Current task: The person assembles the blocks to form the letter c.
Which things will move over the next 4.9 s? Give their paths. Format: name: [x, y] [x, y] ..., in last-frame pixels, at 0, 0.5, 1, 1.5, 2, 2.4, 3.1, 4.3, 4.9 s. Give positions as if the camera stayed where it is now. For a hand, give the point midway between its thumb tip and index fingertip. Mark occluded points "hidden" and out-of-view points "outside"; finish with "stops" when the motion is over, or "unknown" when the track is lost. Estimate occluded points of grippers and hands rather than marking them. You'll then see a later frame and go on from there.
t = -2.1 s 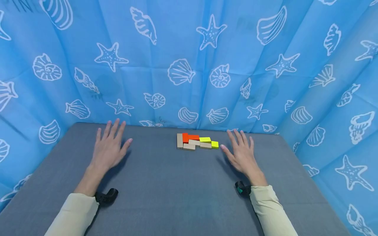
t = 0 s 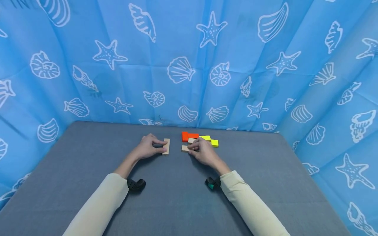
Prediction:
long plain wooden block: [167, 146] [156, 156] stops
short plain wooden block: [186, 148] [183, 152] [181, 152] [177, 152] [174, 151] [168, 146] [163, 144] stops
left hand: [170, 147] [160, 156] [157, 159] [157, 159] [158, 156] stops
right hand: [192, 151] [189, 153] [186, 154] [183, 153] [178, 151] [173, 147] [167, 145] [170, 139] [185, 136]

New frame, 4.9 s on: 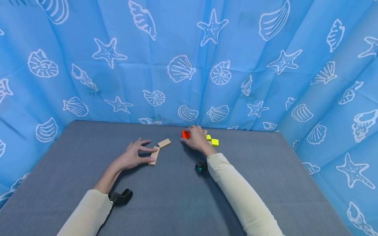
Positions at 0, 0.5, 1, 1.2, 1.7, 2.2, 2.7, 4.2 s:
red block: [185, 134] [181, 139] [178, 141] stops
right hand: [185, 136] [182, 140] [179, 141] [178, 141] [178, 140] [189, 139] [196, 141] [189, 143]

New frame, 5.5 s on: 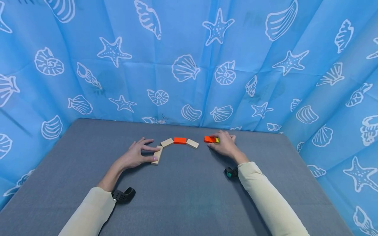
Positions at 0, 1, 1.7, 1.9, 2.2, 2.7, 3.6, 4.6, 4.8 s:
short plain wooden block: hidden [208, 156] [199, 164] [193, 165] [184, 168] [166, 172] [157, 173] stops
right hand: [213, 141] [210, 157] [201, 163] [197, 165] [187, 167] [170, 171] [162, 172] stops

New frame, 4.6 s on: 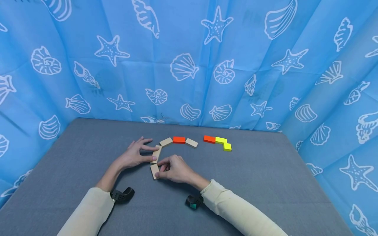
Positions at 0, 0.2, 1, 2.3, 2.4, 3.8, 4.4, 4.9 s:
red block: [210, 139] [210, 139] [210, 139] [209, 146] [208, 148] [183, 168] [177, 173] [170, 181]
right hand: [159, 170] [159, 170] [192, 151] [209, 147] [208, 150] [183, 167] [177, 172] [169, 181]

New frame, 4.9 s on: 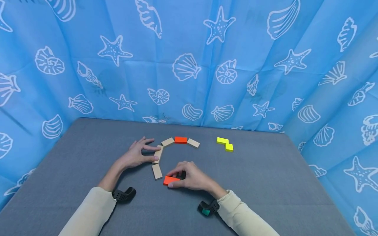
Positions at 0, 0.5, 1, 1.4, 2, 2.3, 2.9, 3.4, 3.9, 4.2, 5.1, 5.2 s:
yellow rectangular block: [223, 140] [223, 140] [223, 140] [223, 140] [223, 140] [223, 140] [222, 141] [215, 146] [203, 156] [196, 164] [185, 181] [185, 181]
right hand: [171, 181] [168, 181] [168, 182] [170, 178] [205, 149] [221, 141] [225, 141] [217, 147] [204, 156] [195, 165] [184, 182] [184, 183]

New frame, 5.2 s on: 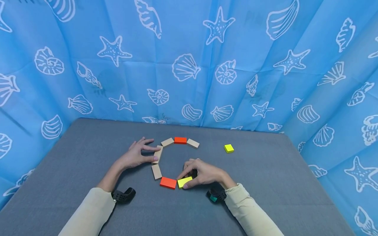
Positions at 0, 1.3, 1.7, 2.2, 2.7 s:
small yellow square block: [229, 148] hidden [228, 148] [205, 161] hidden
right hand: [183, 183] [213, 149] [231, 149] [206, 165] unknown

